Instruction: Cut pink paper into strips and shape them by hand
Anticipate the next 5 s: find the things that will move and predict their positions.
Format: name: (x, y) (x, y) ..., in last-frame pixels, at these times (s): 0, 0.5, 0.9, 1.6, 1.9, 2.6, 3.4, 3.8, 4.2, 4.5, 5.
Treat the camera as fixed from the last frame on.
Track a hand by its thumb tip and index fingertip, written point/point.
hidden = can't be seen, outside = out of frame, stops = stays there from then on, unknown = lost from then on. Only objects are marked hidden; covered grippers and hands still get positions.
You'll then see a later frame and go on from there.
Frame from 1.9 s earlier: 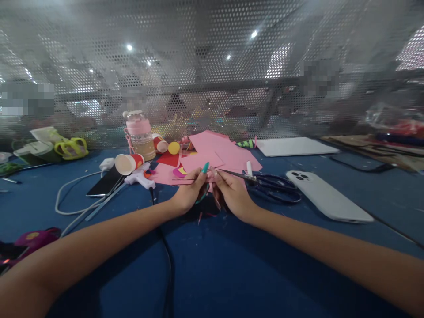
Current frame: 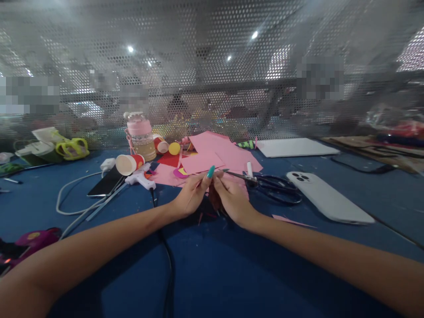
left hand: (216, 173)/(226, 182) (210, 174)/(206, 184) (207, 172)/(203, 183) (215, 175)/(210, 186) (215, 176)/(211, 187) (205, 171)/(201, 182) (215, 176)/(211, 186) (215, 173)/(210, 185) (212, 172)/(206, 183) (210, 171)/(204, 183) (211, 170)/(203, 185)

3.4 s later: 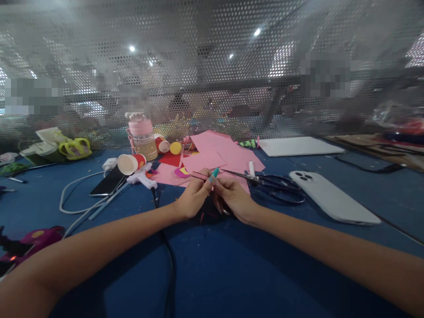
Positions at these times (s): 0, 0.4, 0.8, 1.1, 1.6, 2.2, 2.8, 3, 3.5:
narrow pink paper strip: (204, 178) (202, 178) (201, 177) (205, 178) (208, 179) (209, 180) (209, 183) (210, 182) (213, 180)

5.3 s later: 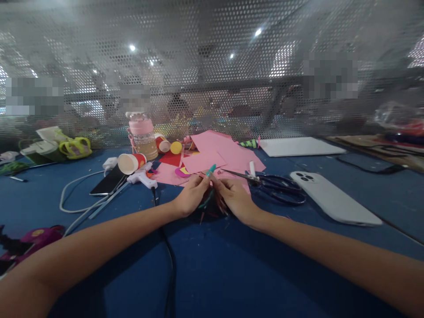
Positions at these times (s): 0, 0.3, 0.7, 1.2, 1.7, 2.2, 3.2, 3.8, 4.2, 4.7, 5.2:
right hand: (211, 175)/(215, 195) (213, 176)/(215, 190) (210, 186)/(212, 186) (215, 185)/(214, 188) (214, 174)/(217, 190) (214, 176)/(217, 190) (214, 176)/(218, 192) (209, 177)/(215, 186) (208, 178)/(215, 192) (207, 175)/(211, 189) (211, 174)/(209, 184)

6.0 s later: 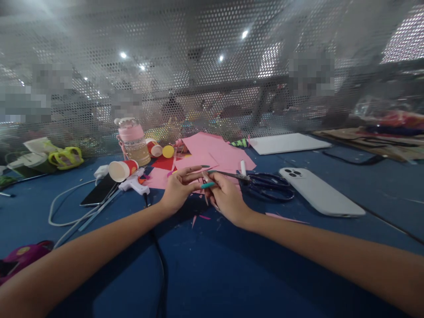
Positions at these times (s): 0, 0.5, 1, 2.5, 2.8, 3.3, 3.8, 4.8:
left hand: (207, 184)/(203, 168) (208, 184)/(203, 164) (210, 186)/(207, 167) (200, 175)/(197, 185) (202, 177)/(199, 187) (208, 178)/(202, 189) (209, 180)/(206, 187) (200, 175)/(195, 186)
right hand: (203, 176)/(204, 184) (203, 177)/(206, 184) (199, 179)/(205, 184) (199, 187)/(203, 185) (202, 186)/(204, 187) (199, 192)/(203, 189) (200, 191)/(204, 190) (208, 174)/(208, 188)

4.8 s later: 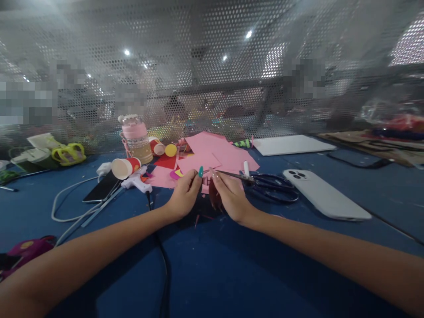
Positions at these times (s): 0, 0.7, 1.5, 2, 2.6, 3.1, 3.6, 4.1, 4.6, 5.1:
narrow pink paper strip: (206, 180) (209, 180) (209, 180) (209, 181) (209, 185) (208, 185) (209, 183) (199, 176) stops
left hand: (204, 174)/(199, 185) (205, 177)/(203, 188) (206, 180)/(204, 188) (205, 178)/(206, 190) (214, 180)/(208, 189) (212, 179)/(207, 189) (211, 175)/(207, 188) (200, 170)/(194, 182) stops
right hand: (212, 173)/(211, 187) (209, 178)/(214, 192) (209, 181)/(211, 192) (210, 180)/(214, 193) (203, 188)/(207, 188) (203, 187)/(206, 188) (204, 186)/(203, 183) (196, 174)/(197, 178) (195, 179)/(194, 176) (196, 179)/(198, 181)

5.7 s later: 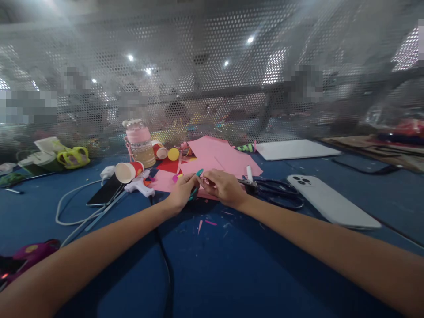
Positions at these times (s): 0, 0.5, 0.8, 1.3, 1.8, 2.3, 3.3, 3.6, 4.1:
left hand: (205, 174)/(197, 185) (206, 173)/(196, 185) (205, 174)/(197, 186) (200, 172)/(196, 185) (198, 175)/(195, 186) (205, 171)/(198, 185) (198, 170)/(195, 182) (207, 180)/(204, 165) (201, 174)/(202, 172)
right hand: (200, 181)/(203, 184) (200, 184)/(200, 179) (200, 185)/(202, 182) (204, 174)/(206, 186) (202, 173)/(207, 187) (204, 173)/(208, 185) (204, 171)/(209, 185) (199, 175)/(206, 185) (196, 179)/(205, 186)

